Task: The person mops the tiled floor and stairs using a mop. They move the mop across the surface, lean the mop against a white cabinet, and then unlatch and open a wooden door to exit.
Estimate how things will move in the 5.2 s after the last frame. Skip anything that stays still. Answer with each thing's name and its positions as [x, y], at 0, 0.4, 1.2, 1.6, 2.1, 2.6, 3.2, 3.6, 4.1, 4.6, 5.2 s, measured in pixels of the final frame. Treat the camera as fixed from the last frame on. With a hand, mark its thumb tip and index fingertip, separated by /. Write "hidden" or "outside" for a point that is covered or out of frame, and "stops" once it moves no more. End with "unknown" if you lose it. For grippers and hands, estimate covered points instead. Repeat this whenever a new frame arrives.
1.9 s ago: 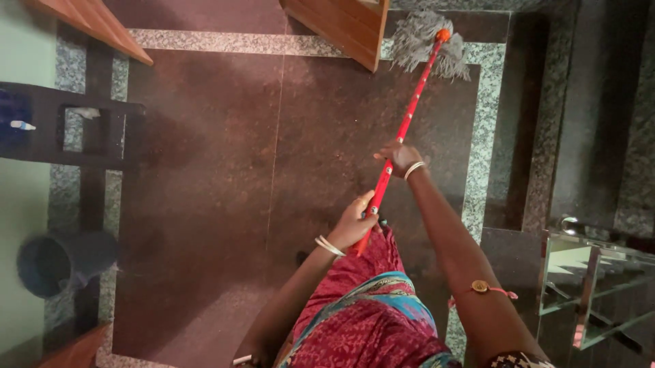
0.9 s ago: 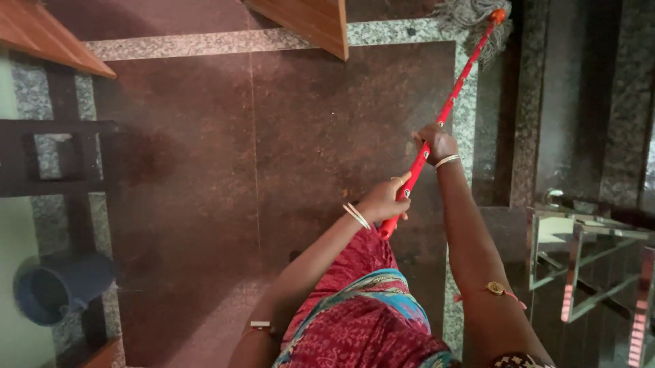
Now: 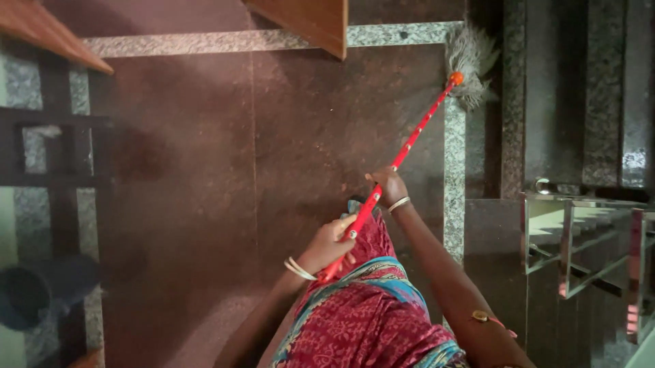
red-handled string mop: [406, 149] [353, 198] [310, 242] [356, 211] [401, 205] [439, 234] [434, 280] [378, 308] [300, 334] [275, 351] [308, 326]
left hand: [353, 242]/[359, 214] [293, 298]/[300, 271] [257, 363]/[263, 331] [323, 317]/[324, 290] [366, 302]/[366, 272] [393, 325]/[397, 293] outside/[381, 343] outside outside outside outside
right hand: [369, 178]/[375, 183] [315, 225]/[325, 232] [280, 274]/[292, 271] [328, 232]/[333, 231] [368, 223]/[373, 223] [398, 243]/[404, 245] [393, 289]/[399, 297] [339, 312]/[346, 320] [264, 348]/[275, 352] [250, 350]/[267, 344] [286, 313]/[297, 310]

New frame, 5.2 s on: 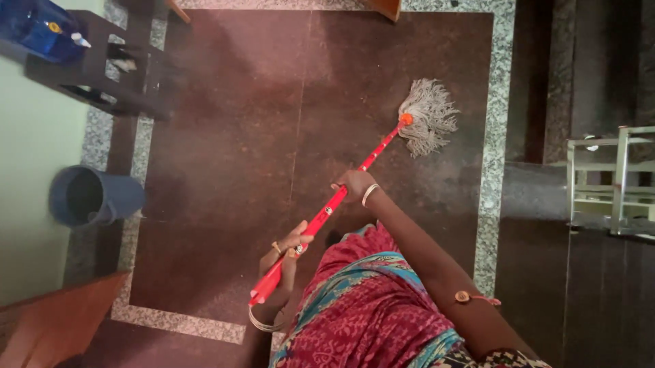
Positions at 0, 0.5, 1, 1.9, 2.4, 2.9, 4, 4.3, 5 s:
red-handled string mop: [366, 165] [414, 155] [467, 165] [497, 243] [455, 230] [438, 227] [469, 233] [486, 255] [504, 334]
left hand: [292, 250]/[307, 240] [364, 242]/[381, 229] [398, 233]/[420, 228] [404, 283]/[427, 279] [352, 259]/[371, 257] [344, 240]/[387, 231] [380, 233]/[391, 228] [399, 260]/[396, 256] [427, 307]/[427, 303]
right hand: [335, 189]/[345, 190] [379, 176]/[386, 179] [421, 176]/[425, 184] [454, 230]/[451, 240] [431, 227]/[439, 229] [390, 229]/[413, 228] [418, 218]/[439, 230] [437, 241]/[453, 251] [461, 302]/[469, 313]

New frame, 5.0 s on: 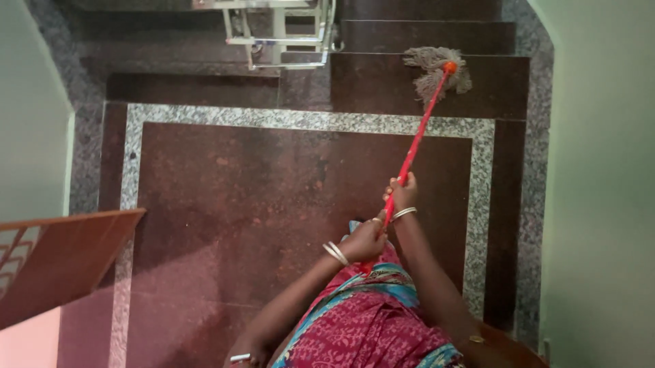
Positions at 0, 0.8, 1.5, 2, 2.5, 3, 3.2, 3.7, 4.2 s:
red-handled string mop: [412, 151] [452, 171] [407, 234] [413, 226] [384, 208] [319, 207] [295, 209] [254, 252] [302, 264]
left hand: [385, 234]/[383, 230] [403, 233]/[404, 224] [337, 296]/[365, 281] [359, 324]/[372, 302] [327, 298]/[340, 291] [280, 307]/[285, 297] [260, 318]/[264, 308] outside/[209, 357] outside
right hand: [392, 180]/[403, 171] [426, 186]/[438, 181] [393, 254]/[406, 235] [403, 217]/[403, 216] [370, 204]/[373, 210] [314, 212]/[319, 211] [293, 216]/[298, 215] [252, 259]/[265, 258] [291, 262]/[300, 265]

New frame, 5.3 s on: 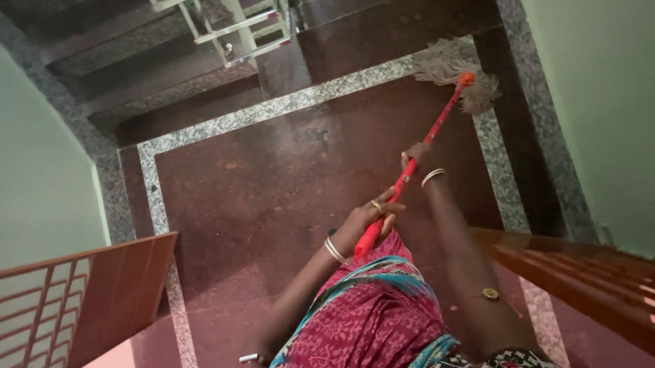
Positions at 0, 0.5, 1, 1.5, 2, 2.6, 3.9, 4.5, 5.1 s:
red-handled string mop: [429, 139] [465, 173] [441, 204] [353, 214] [279, 228] [251, 256] [386, 296] [320, 324] [222, 348]
left hand: [387, 221]/[399, 210] [411, 246]/[419, 243] [376, 291]/[386, 284] [296, 310]/[299, 304] [236, 333]/[238, 326] outside/[219, 365] outside outside outside
right hand: [405, 154]/[411, 161] [434, 180]/[439, 190] [413, 208]/[418, 219] [342, 215]/[348, 226] [283, 230]/[289, 237] [258, 264]/[267, 266] [377, 280]/[382, 288] [319, 305]/[325, 316] [239, 328]/[245, 335]

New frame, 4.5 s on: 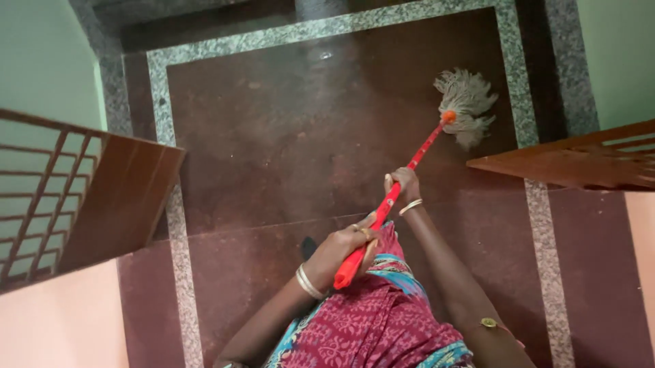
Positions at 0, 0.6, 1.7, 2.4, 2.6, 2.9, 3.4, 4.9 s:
red-handled string mop: [413, 164] [305, 183] [269, 238] [366, 261] [384, 262] [369, 276] [277, 318] [290, 294]
left hand: [374, 247]/[377, 243] [266, 282]/[272, 277] [253, 360]/[252, 350] outside outside outside outside outside
right hand: [387, 176]/[393, 186] [299, 194]/[306, 201] [274, 243]/[284, 246] [353, 254]/[360, 261] [372, 249]/[377, 258] [359, 259]/[364, 269] [270, 297]/[276, 308] [265, 275]/[273, 282]

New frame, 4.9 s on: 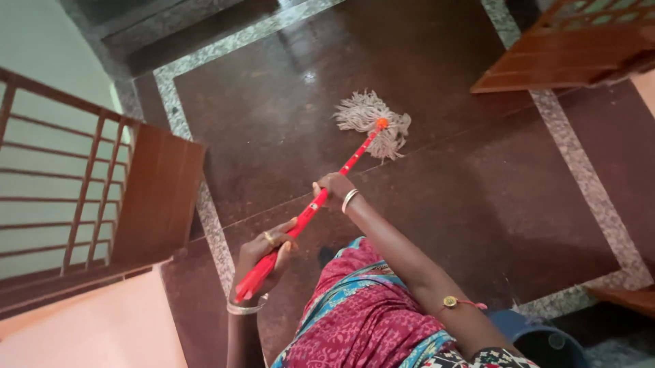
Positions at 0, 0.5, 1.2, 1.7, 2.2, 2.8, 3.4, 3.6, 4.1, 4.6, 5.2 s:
red-handled string mop: [346, 169] [443, 177] [482, 218] [402, 214] [390, 203] [446, 184] [516, 165] [540, 164] [580, 193] [607, 240] [556, 268]
left hand: [288, 245]/[292, 243] [389, 231]/[391, 228] [419, 253]/[418, 251] [319, 248]/[321, 245] [309, 255]/[315, 261] [382, 246]/[391, 243] [467, 212]/[476, 230] [488, 226]/[495, 227] [522, 243]/[529, 244] [538, 274]/[540, 273] [474, 287]/[473, 284]
right hand: [314, 186]/[323, 193] [401, 181]/[405, 192] [438, 212]/[438, 223] [368, 205]/[370, 220] [357, 201]/[361, 215] [405, 187]/[410, 199] [469, 174]/[472, 184] [490, 170]/[491, 179] [524, 193]/[524, 202] [551, 231]/[547, 239] [518, 253]/[510, 262]

